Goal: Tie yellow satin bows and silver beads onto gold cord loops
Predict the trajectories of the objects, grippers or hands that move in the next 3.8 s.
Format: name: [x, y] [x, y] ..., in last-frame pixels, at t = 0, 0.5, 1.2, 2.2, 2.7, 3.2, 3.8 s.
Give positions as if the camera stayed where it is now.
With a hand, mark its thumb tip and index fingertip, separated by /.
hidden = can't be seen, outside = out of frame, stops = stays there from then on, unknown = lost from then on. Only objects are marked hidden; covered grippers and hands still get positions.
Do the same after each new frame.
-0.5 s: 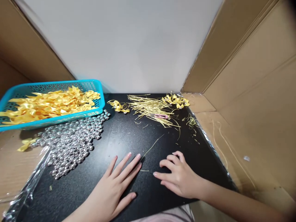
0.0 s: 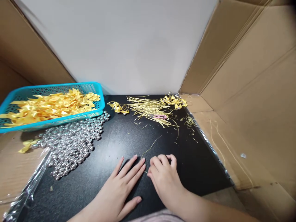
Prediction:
thin gold cord: [146, 152] [139, 161] [145, 133] [143, 139] [141, 137] stops
left hand: [138, 193]/[147, 168] [131, 183]/[138, 164] [140, 134]/[143, 140] [144, 138]/[143, 144] [144, 138]/[141, 141] [138, 134]/[138, 132] [137, 132]/[139, 134]
right hand: [148, 172]/[148, 171] [158, 159]/[160, 161] [150, 133]/[150, 135] [142, 140]/[146, 140] [143, 136]/[144, 135] [142, 136]/[146, 132] [143, 140]/[144, 136]

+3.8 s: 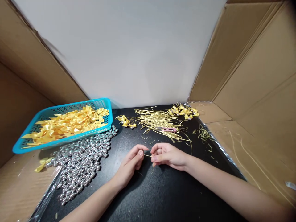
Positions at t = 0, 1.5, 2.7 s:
left hand: [144, 151]/[147, 151] [148, 156]/[151, 156] [150, 158]/[144, 155]
right hand: [152, 161]/[152, 154] [151, 155]/[156, 152] [151, 157]/[152, 153]

